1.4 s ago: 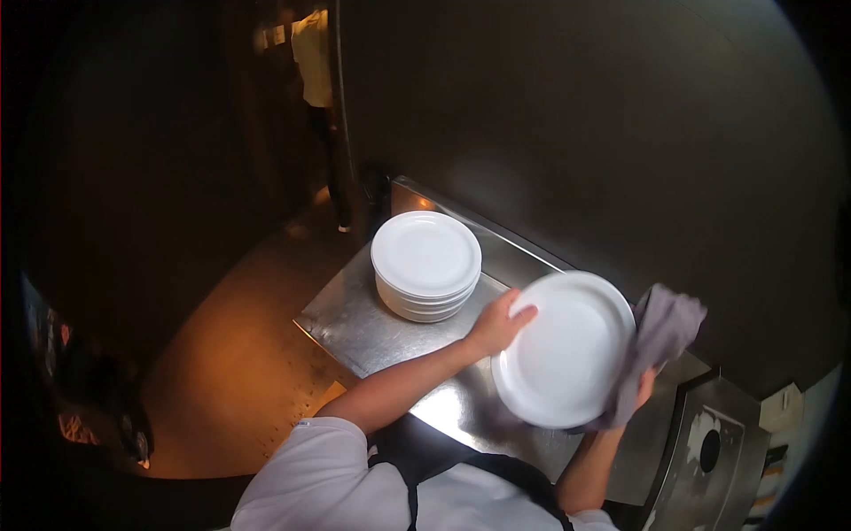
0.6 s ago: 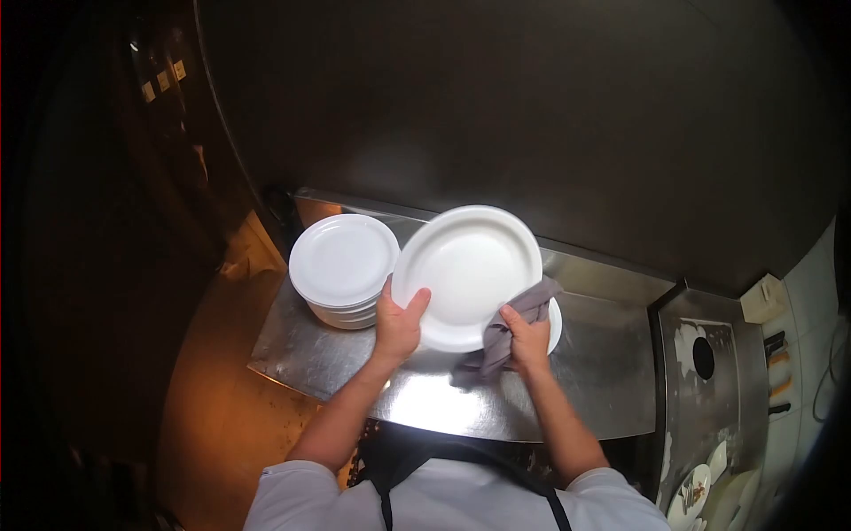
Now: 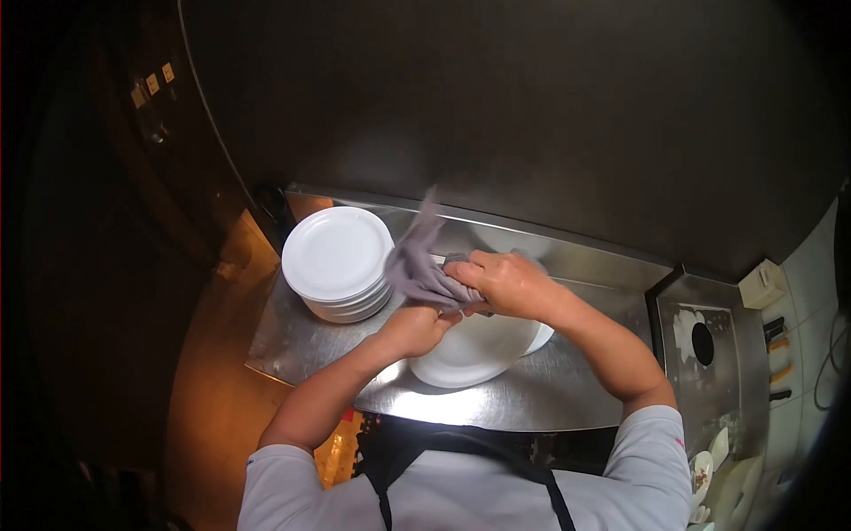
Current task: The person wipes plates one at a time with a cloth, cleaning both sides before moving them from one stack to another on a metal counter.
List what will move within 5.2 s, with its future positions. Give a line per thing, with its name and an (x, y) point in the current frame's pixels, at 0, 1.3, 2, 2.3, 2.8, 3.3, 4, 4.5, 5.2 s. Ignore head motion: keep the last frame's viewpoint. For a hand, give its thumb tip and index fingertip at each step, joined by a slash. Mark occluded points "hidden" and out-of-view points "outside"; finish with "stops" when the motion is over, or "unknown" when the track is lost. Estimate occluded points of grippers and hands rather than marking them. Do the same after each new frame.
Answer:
gray cloth: (423, 268) (484, 324) (488, 247) (512, 321) (421, 340) (446, 332) (510, 306) (514, 299) (525, 276)
white plate: (468, 332) (417, 273) (440, 343) (444, 257) (422, 217) (312, 278) (336, 252) stops
left hand: (460, 315)/(461, 292) (426, 258)/(421, 254) (455, 306)/(455, 301) (390, 241)/(400, 239) (371, 246)/(371, 230) (291, 301)/(279, 287) (322, 286)/(284, 288) (399, 376)/(387, 346) (493, 349)/(458, 292)
right hand: (477, 314)/(453, 273) (452, 356)/(450, 334) (477, 289)/(466, 280) (493, 318)/(500, 300) (421, 326)/(429, 306) (442, 331)/(441, 316) (549, 288)/(526, 275) (535, 302)/(569, 290) (515, 298)/(529, 275)

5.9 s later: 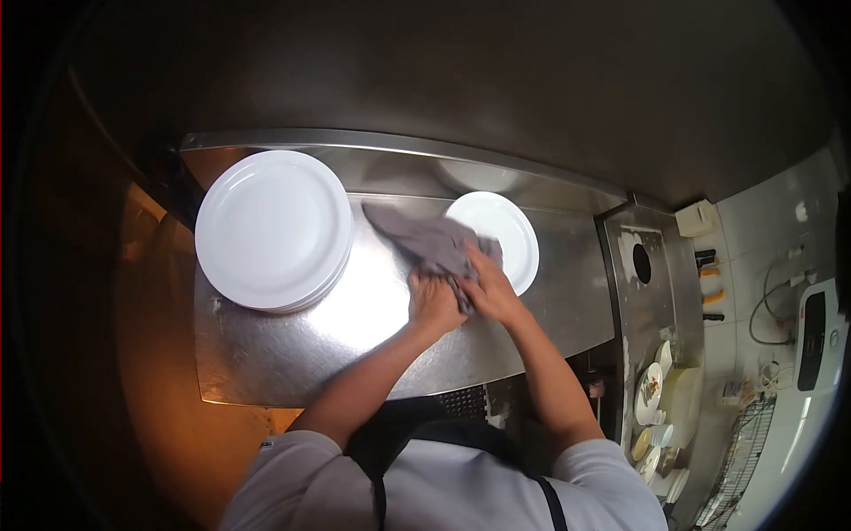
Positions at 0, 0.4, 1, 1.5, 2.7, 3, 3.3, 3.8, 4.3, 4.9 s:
gray cloth: (436, 244) (484, 216) (499, 227) (530, 249) (617, 190) (533, 336) (564, 263) (436, 349) (450, 334) (563, 241)
white plate: (493, 243) (493, 243) (493, 243) (500, 247) (522, 273) (492, 223) (511, 204) (361, 184) (249, 272) (274, 223)
left hand: (470, 303)/(447, 257) (480, 300)/(442, 249) (485, 301)/(448, 253) (467, 253)/(451, 239) (498, 235)/(485, 232) (454, 210)/(435, 212) (497, 239)/(483, 218) (338, 260)/(322, 233) (253, 332)/(231, 311) (302, 302)/(242, 324)
right hand: (461, 282)/(465, 250) (491, 239)/(500, 215) (503, 237)/(505, 209) (531, 262)/(542, 245) (602, 232)/(586, 220) (570, 273)/(544, 256) (572, 233)/(567, 208) (445, 361)/(430, 337) (452, 342)/(439, 321) (560, 239)/(555, 223)

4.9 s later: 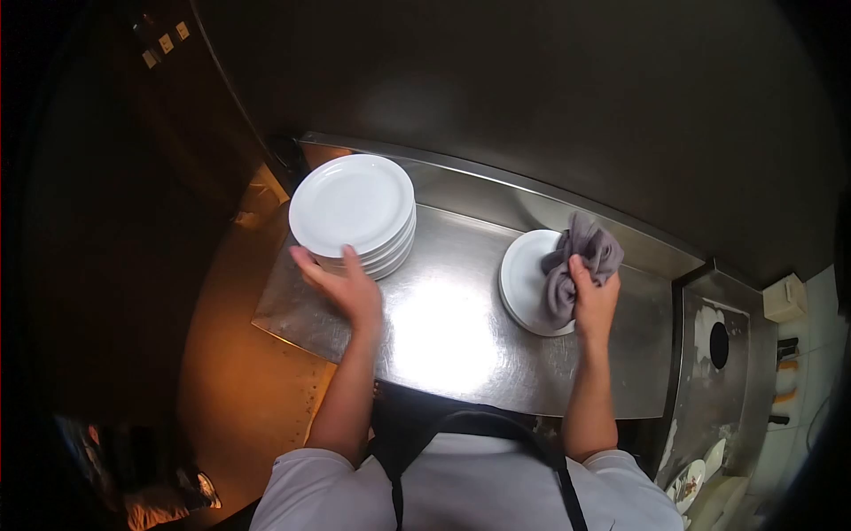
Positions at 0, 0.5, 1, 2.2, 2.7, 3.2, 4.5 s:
gray cloth: (581, 263) (539, 287) (487, 291) (523, 266) (541, 275) (565, 270) (507, 324)
white plate: (543, 280) (543, 280) (543, 280) (543, 280) (503, 270) (513, 262) (501, 207)
left hand: (342, 251)/(295, 248) (507, 311)/(486, 278) (457, 292)/(451, 270) (476, 317)/(446, 247) (476, 290)/(454, 253) (496, 238)/(474, 230) (448, 202)/(439, 199)
right hand: (575, 257)/(580, 246) (532, 316)/(534, 299) (504, 318)/(498, 301) (526, 285)/(525, 266) (533, 293)/(541, 273) (566, 278)/(571, 251) (551, 274)/(533, 250)

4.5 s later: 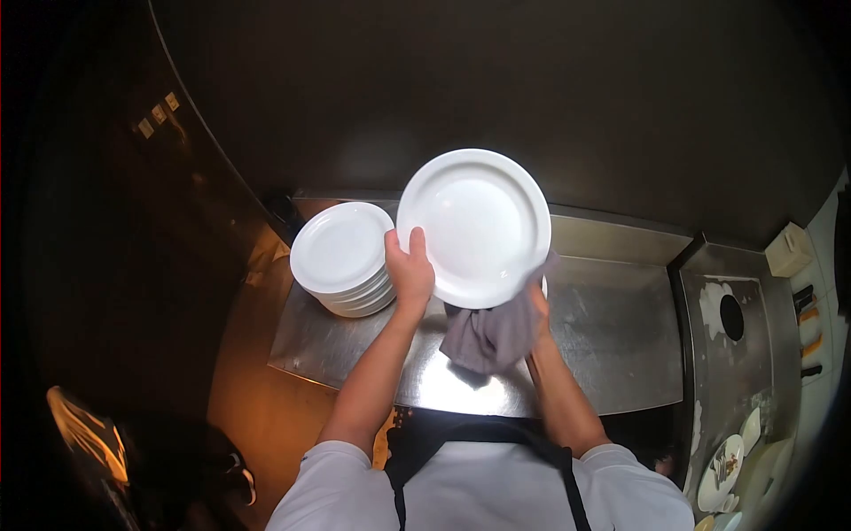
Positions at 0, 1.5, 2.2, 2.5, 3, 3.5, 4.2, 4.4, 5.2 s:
gray cloth: (492, 332) (456, 296) (513, 274) (515, 259) (496, 255) (492, 255) (490, 259) (477, 250) (465, 309)
white plate: (473, 228) (318, 276) (342, 245) stops
left hand: (417, 230)/(411, 229) (297, 297)/(295, 287) (342, 283)/(302, 280) (470, 314)/(443, 297) (460, 307)/(438, 286) (460, 309)/(437, 285) (457, 309)/(436, 281) (458, 309)/(437, 282) (480, 334)/(446, 289)
right hand: (523, 278)/(507, 261) (457, 292)/(452, 282) (514, 262)/(519, 250) (472, 276)/(489, 262) (476, 274)/(481, 253) (489, 273)/(488, 257) (488, 302)/(502, 263) (472, 284)/(476, 257) (489, 340)/(476, 322)

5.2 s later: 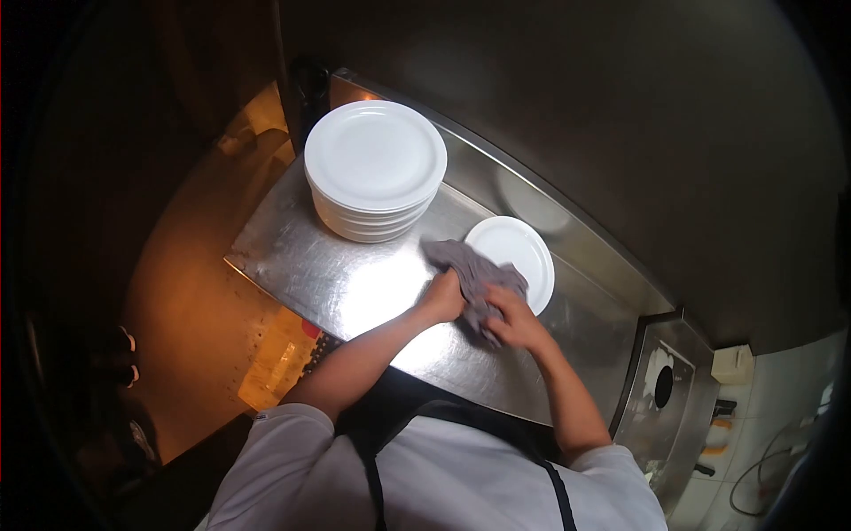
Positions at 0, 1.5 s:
gray cloth: (476, 280) (593, 295)
white plate: (508, 268) (539, 270)
left hand: (479, 311)/(462, 250) (518, 233)/(506, 228)
right hand: (489, 322)/(482, 298) (600, 302)/(605, 274)

